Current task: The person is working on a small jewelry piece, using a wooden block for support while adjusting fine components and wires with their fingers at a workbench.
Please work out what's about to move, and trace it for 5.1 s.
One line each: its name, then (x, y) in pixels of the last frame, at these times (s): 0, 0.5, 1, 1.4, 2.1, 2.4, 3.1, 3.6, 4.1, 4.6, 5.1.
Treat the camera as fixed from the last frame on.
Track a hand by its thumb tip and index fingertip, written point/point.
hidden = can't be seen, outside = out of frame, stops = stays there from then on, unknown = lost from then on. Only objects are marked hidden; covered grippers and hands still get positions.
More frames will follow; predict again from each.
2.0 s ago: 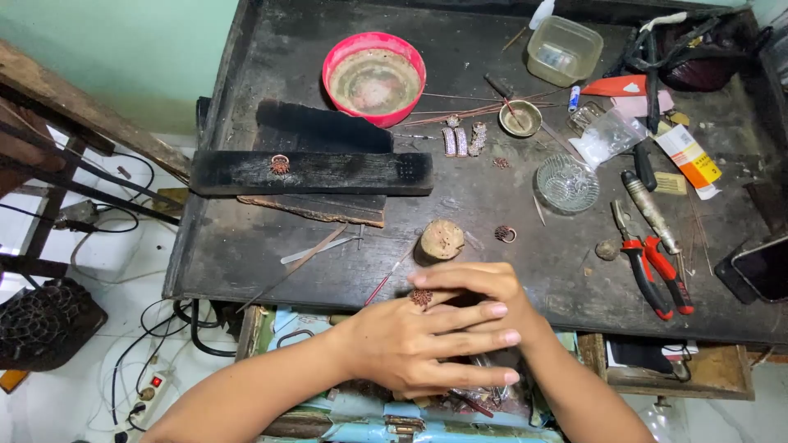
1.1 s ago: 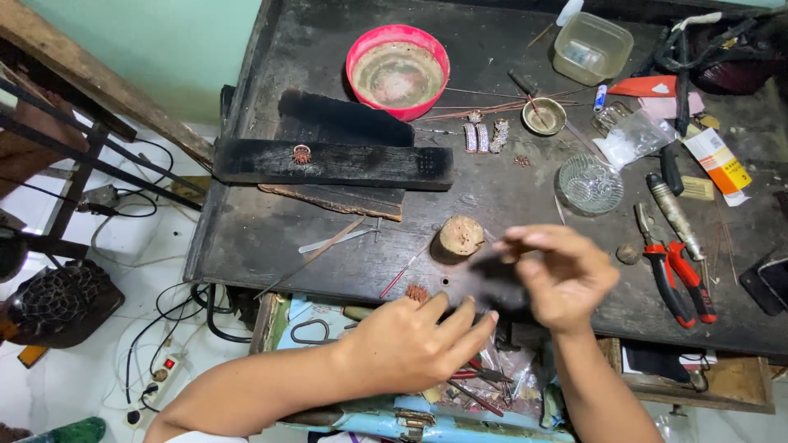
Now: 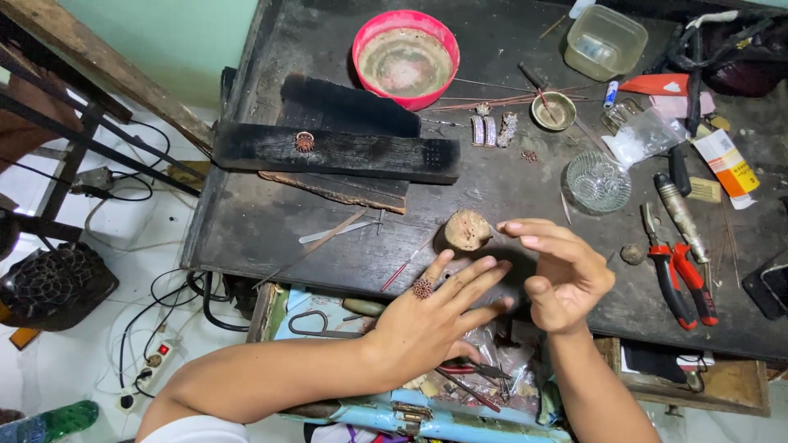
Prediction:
copper cluster ring: (422, 288) (407, 284) (406, 288) (405, 287) (424, 302) (428, 307) (437, 303) (434, 307) (444, 294) (439, 327) (444, 324)
left hand: (475, 359)/(514, 298) (477, 340)/(504, 275) (478, 344)/(509, 278) (477, 344)/(504, 277) (477, 355)/(490, 296) (476, 360)/(499, 299) (496, 362)/(515, 307) (472, 389)/(445, 350) (494, 359)/(490, 333) (474, 377)/(515, 343) (476, 361)/(505, 338)
right hand: (532, 280)/(523, 244) (513, 281)/(522, 246) (517, 272)/(526, 237) (515, 267)/(523, 235) (470, 280)/(473, 246) (469, 281)/(465, 247) (477, 271)/(477, 247) (449, 314)/(437, 285) (483, 277)/(478, 255) (511, 255)/(506, 253) (503, 257)/(499, 254)

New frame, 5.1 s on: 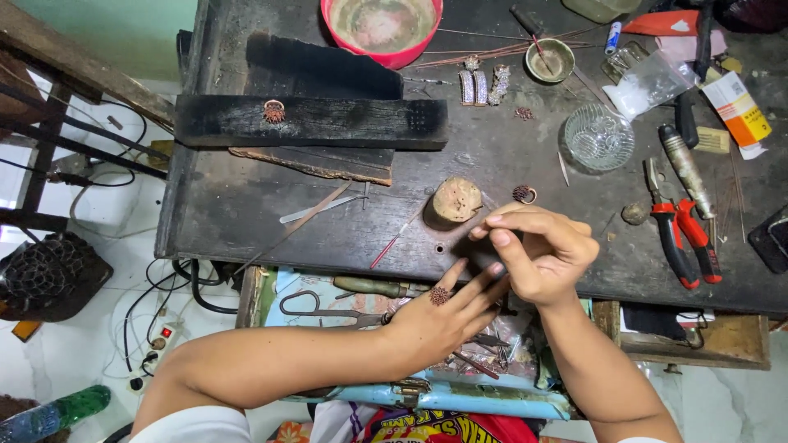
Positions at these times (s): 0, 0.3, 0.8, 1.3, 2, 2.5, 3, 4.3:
copper cluster ring: (440, 295) (442, 293) hidden hidden (424, 257) (469, 237) (506, 219) (475, 243)
left hand: (473, 330)/(502, 306) (472, 333)/(501, 306) (440, 224)/(433, 182) (409, 169)/(399, 130) (354, 287)/(413, 192) (295, 231)/(469, 276) (460, 265)/(473, 224) (464, 252)/(470, 249)
right hand: (496, 226)/(492, 223) (498, 222)/(494, 217) (537, 204)/(544, 202) (413, 287)/(413, 281) (424, 273)/(448, 234) (462, 312)/(447, 246) (493, 237)/(526, 214) (477, 256)/(488, 245)

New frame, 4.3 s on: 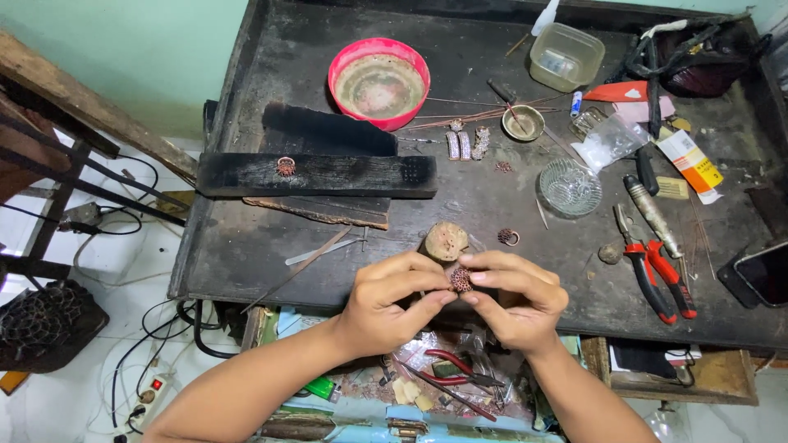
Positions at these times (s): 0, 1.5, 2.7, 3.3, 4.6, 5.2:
copper cluster ring: (461, 281) (458, 284) (265, 165) hidden (267, 170) (267, 170)
red-handled needle file: (390, 278) (390, 278) (390, 278) (390, 278) (406, 253) (394, 251)
left hand: (450, 289)/(455, 285) (451, 286)/(451, 276) (275, 171)/(260, 142) (283, 186)/(277, 152) (392, 269)/(381, 271) (401, 248)/(400, 245)
right hand: (463, 293)/(473, 283) (460, 291)/(481, 267) (483, 268)/(503, 233) (546, 221)/(576, 201) (502, 254)/(525, 228) (511, 245)/(518, 225)

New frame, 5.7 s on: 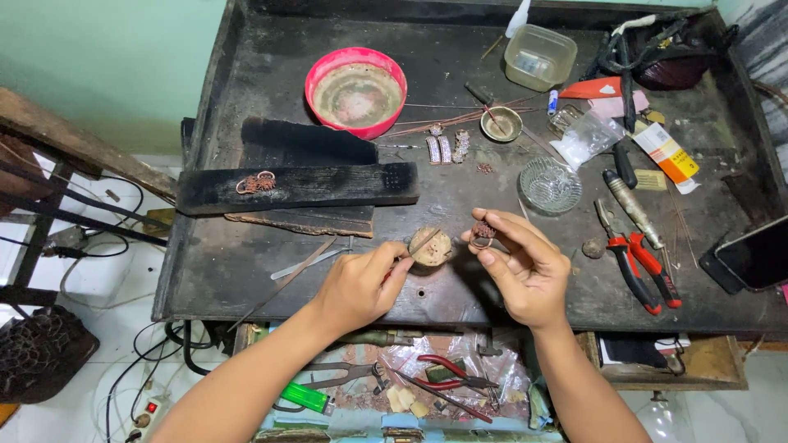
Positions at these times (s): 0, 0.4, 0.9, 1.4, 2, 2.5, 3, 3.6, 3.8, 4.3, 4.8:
dark copper cluster ring: (483, 234) (484, 237) (477, 241) (471, 237) (482, 242) (483, 252) (480, 249) (480, 251) (481, 250) (487, 250) (487, 249)
right hand: (481, 253)/(488, 221) (484, 256)/(501, 216) (474, 250)/(485, 224) (471, 253)/(482, 217) (478, 254)/(495, 231) (470, 258)/(499, 250) (473, 256)/(499, 249) (469, 261)/(494, 249) (469, 258)/(498, 250) (471, 258)/(518, 249) (471, 259)/(522, 245)

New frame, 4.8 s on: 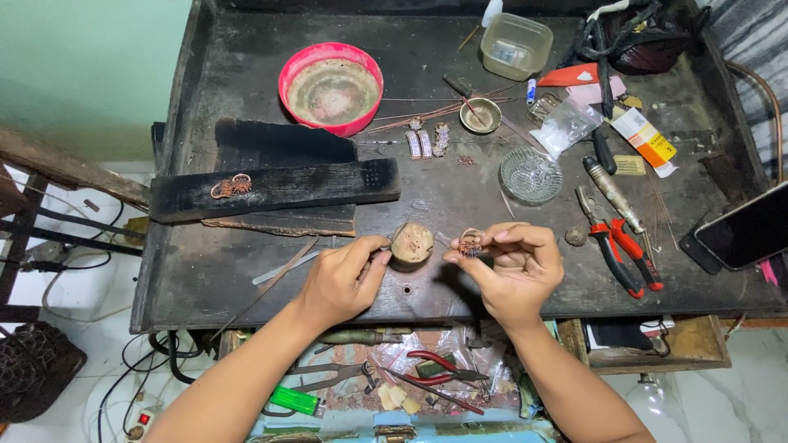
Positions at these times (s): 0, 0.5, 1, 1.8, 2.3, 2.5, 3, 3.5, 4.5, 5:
dark copper cluster ring: (470, 242) (465, 237) (470, 237) (455, 223) (433, 226) (431, 221) (420, 231) stops
red-handled needle file: (388, 245) (388, 244) (387, 244) (383, 235) (386, 244) (390, 247) (388, 262) (393, 268) (403, 260) (402, 254)
left hand: (387, 253)/(391, 247) (384, 254)/(388, 247) (385, 256)/(389, 247) (374, 245)/(385, 237) (360, 251)/(372, 249) (364, 260)/(376, 258) (368, 290)/(380, 267) (378, 300)/(390, 276) (384, 294)/(398, 266) (375, 290)/(393, 264)
right hand: (454, 253)/(505, 237) (452, 250)/(493, 234) (482, 251)/(481, 234) (457, 231)/(466, 219) (444, 226)/(439, 212) (435, 227)/(440, 200) (427, 232)/(420, 221) (426, 233)/(420, 227) stops

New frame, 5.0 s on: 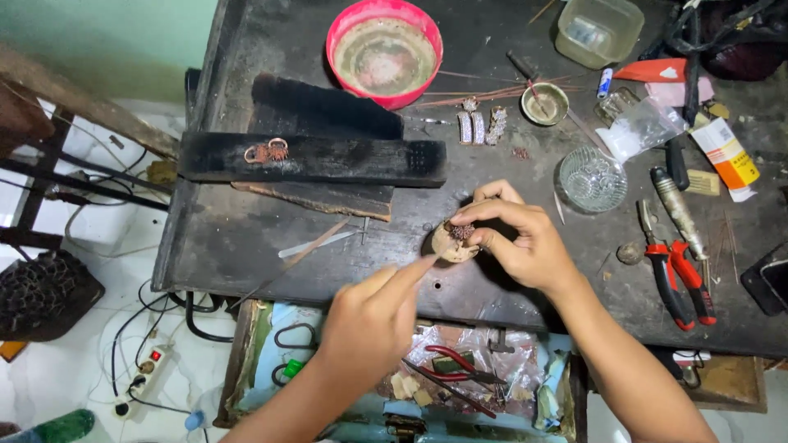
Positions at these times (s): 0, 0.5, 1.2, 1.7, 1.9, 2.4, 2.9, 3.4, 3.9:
left hand: (407, 286)/(430, 261) (421, 280)/(438, 252) (419, 278)/(440, 250) (405, 290)/(426, 266) (414, 281)/(437, 264) (409, 280)/(430, 254) (421, 279)/(440, 255) (402, 289)/(421, 271) (423, 274)/(440, 247)

